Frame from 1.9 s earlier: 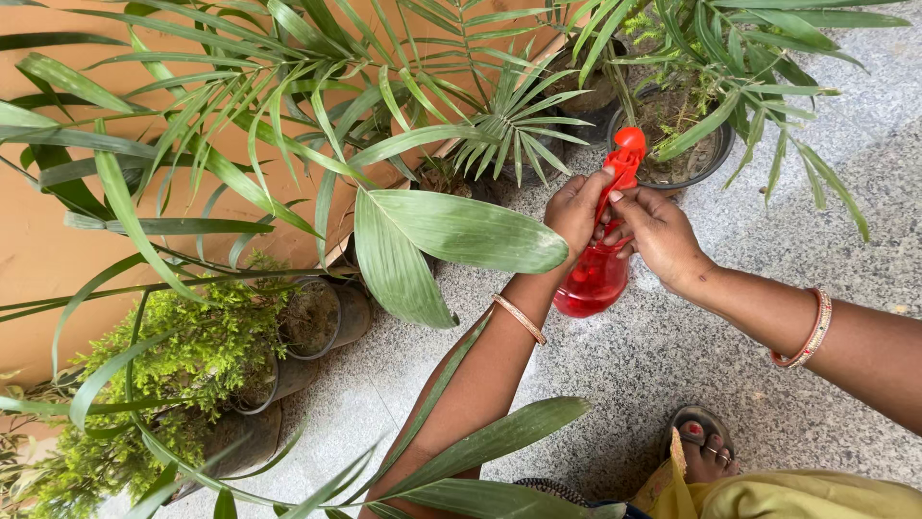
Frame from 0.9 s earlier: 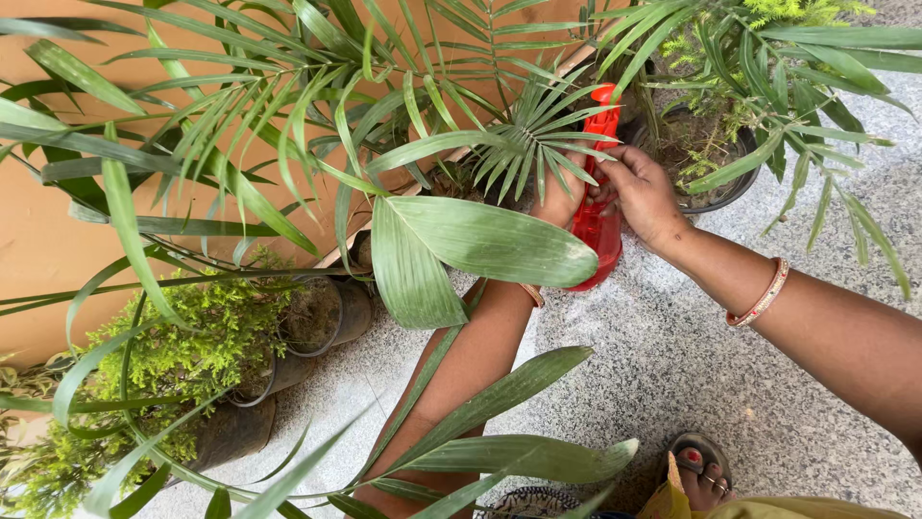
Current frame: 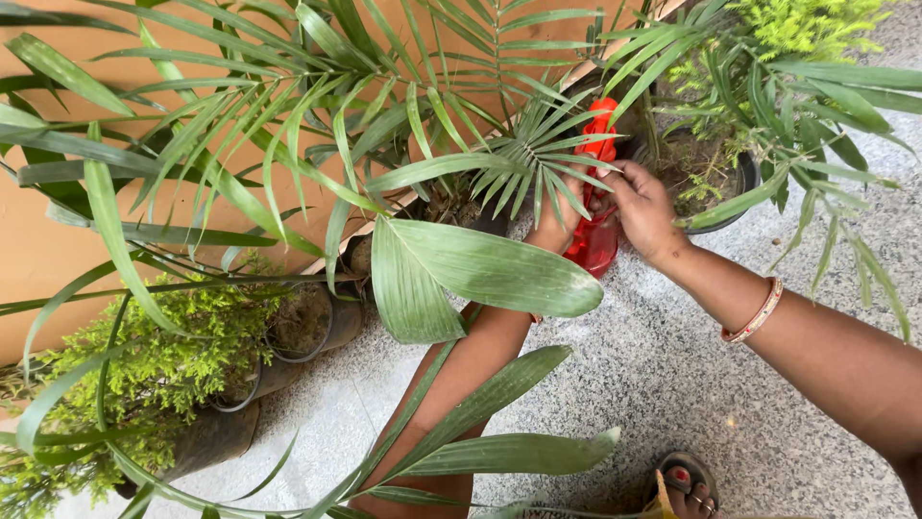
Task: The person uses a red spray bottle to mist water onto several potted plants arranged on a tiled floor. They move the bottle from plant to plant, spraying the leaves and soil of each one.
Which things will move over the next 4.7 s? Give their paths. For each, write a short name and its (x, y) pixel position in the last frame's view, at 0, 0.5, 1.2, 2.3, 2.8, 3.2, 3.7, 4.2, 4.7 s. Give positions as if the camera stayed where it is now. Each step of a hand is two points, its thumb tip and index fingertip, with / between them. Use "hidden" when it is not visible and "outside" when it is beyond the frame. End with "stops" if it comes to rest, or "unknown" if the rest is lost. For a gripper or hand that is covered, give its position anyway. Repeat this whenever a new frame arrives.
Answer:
red spray bottle: (598, 195) (575, 217) (547, 237) (536, 242) (532, 248) (527, 248) (501, 282) (498, 273) (484, 281)
left hand: (587, 148)/(601, 157) (547, 178)/(560, 179) (523, 197)/(532, 204) (536, 210)/(531, 199) (535, 214)/(529, 209) (540, 229)/(533, 220) (486, 255)/(473, 231) (480, 238)/(476, 221) (463, 242)/(469, 233)
right hand: (604, 173)/(593, 171) (577, 184)/(566, 193) (541, 208)/(542, 202) (544, 212)/(540, 216) (540, 217)/(537, 223) (536, 219)/(537, 224) (506, 235)/(492, 238) (493, 246)/(495, 257) (469, 263)/(460, 258)

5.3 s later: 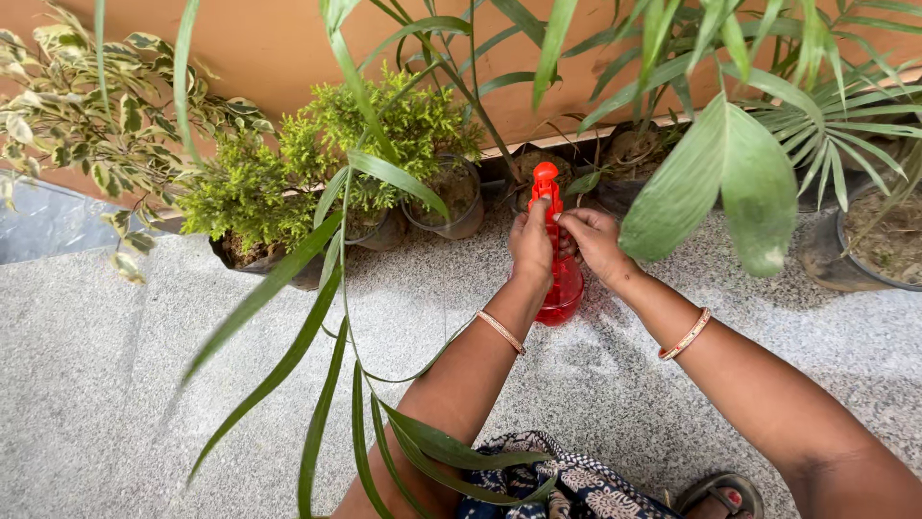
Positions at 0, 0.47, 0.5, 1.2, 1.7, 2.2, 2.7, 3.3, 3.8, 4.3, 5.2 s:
red spray bottle: (555, 245) (547, 247) (546, 247) (545, 244) (544, 245) (540, 246) (545, 245) (543, 246) (543, 246) (550, 245) (605, 243)
left hand: (542, 201)/(545, 213) (543, 207)/(542, 216) (545, 208)/(541, 216) (537, 202)/(538, 216) (540, 208)/(539, 217) (545, 208)/(540, 218) (540, 207)/(539, 217) (540, 206)/(537, 221) (537, 208)/(537, 219) (545, 203)/(546, 212) (611, 193)/(612, 202)
right hand: (562, 218)/(555, 223) (559, 219)/(552, 225) (560, 219)/(552, 226) (556, 220)/(547, 226) (555, 219)/(549, 226) (558, 220)/(550, 226) (556, 221)/(550, 226) (554, 223)/(547, 227) (553, 224)/(546, 227) (559, 223)/(553, 226) (621, 223)/(624, 202)

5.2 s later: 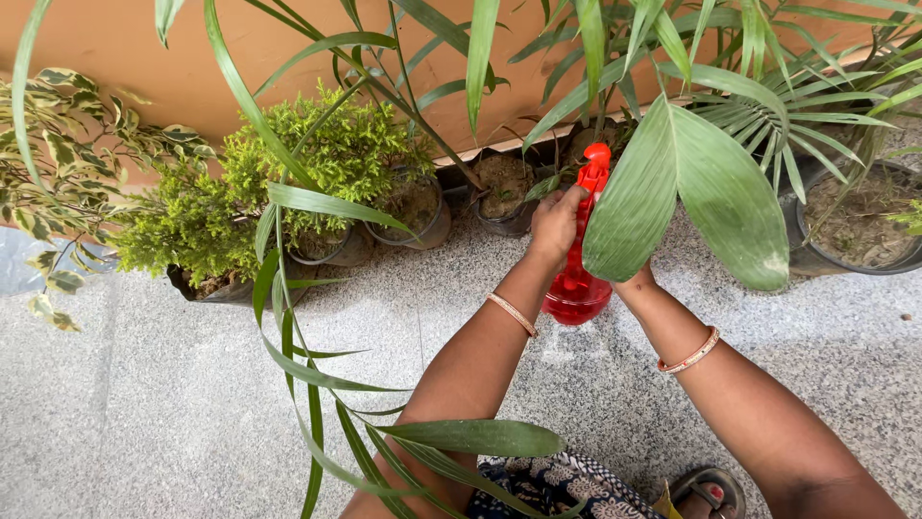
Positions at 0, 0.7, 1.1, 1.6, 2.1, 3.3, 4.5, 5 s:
red spray bottle: (582, 239) (591, 239) (569, 234) (535, 243) (529, 246) (522, 253) (443, 274) (443, 269)
left hand: (584, 189)/(585, 198) (597, 190)/(598, 200) (565, 189)/(566, 209) (519, 203)/(525, 217) (513, 207)/(518, 217) (511, 211)/(514, 218) (420, 234)/(432, 247) (421, 238)/(430, 246)
right hand: (596, 218)/(598, 196) (611, 207)/(612, 190) (585, 195)/(579, 218) (539, 222)/(534, 226) (531, 222)/(526, 231) (526, 228)/(521, 233) (434, 267)/(434, 252) (433, 259)/(434, 249)

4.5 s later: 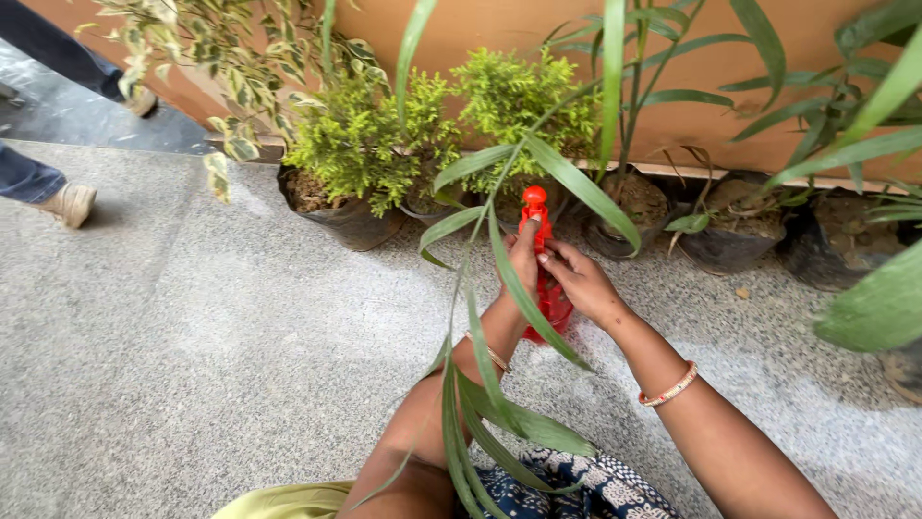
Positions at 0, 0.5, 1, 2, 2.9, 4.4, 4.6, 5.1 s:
red spray bottle: (542, 267) (543, 262) (543, 264) (542, 270) (544, 271) (613, 277) (617, 275) (676, 285)
left hand: (533, 220)/(537, 237) (532, 224)/(535, 236) (531, 220)/(531, 235) (532, 225)/(535, 234) (536, 228)/(536, 239) (619, 225)/(617, 234) (623, 223)/(617, 235) (705, 251)/(694, 259)
right hand: (542, 257)/(540, 243) (544, 249)/(540, 240) (545, 257)/(542, 245) (541, 270)/(538, 241) (545, 278)/(544, 247) (626, 259)/(619, 253) (630, 259)/(623, 253) (731, 245)/(695, 259)

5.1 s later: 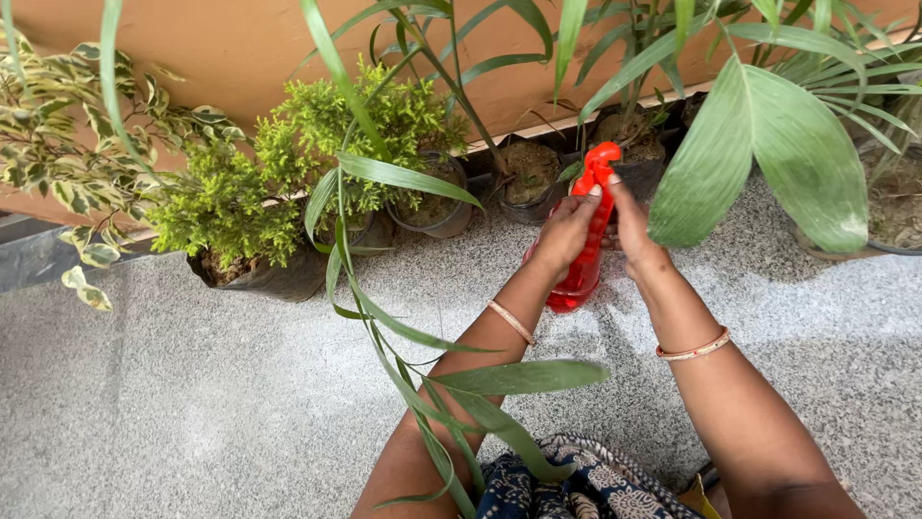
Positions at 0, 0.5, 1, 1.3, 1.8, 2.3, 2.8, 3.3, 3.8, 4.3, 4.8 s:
red spray bottle: (586, 231) (613, 218) (618, 215) (621, 232) (672, 232) (690, 212) (708, 204) (762, 197) (768, 197) (759, 196) (754, 223)
left hand: (596, 192)/(596, 200) (620, 187)/(608, 192) (617, 189)/(612, 189) (627, 202)/(620, 194) (685, 193)/(676, 155) (685, 235)/(686, 214) (699, 226)/(695, 186) (731, 230)/(750, 193) (723, 235)/(752, 202) (718, 236)/(741, 198) (711, 242)/(733, 221)
right hand: (616, 178)/(595, 201) (648, 169)/(643, 154) (636, 173)/(640, 152) (651, 173)/(642, 161) (704, 160)/(698, 162) (714, 177)/(705, 185) (739, 153)/(722, 165) (817, 143)/(793, 144) (823, 139)/(802, 147) (818, 141)/(796, 146) (815, 181)/(798, 181)

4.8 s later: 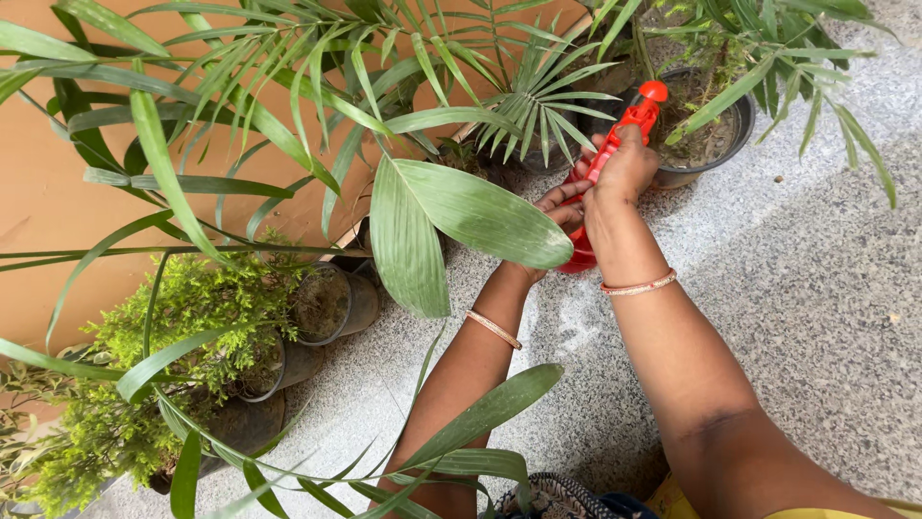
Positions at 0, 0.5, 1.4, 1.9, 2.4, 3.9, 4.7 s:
red spray bottle: (602, 180) (595, 189) (591, 190) (589, 191) (583, 187) (531, 236) (493, 238)
left hand: (577, 216)/(588, 185) (581, 224)/(585, 194) (576, 226)/(581, 193) (575, 222)/(575, 193) (572, 225)/(573, 198) (527, 246)/(524, 230) (495, 242)/(499, 230)
right hand: (625, 124)/(615, 128) (630, 133)/(616, 142) (626, 135)/(615, 142) (616, 137)/(607, 142) (602, 125)/(584, 143) (521, 160)/(506, 166) (501, 172)/(481, 172)

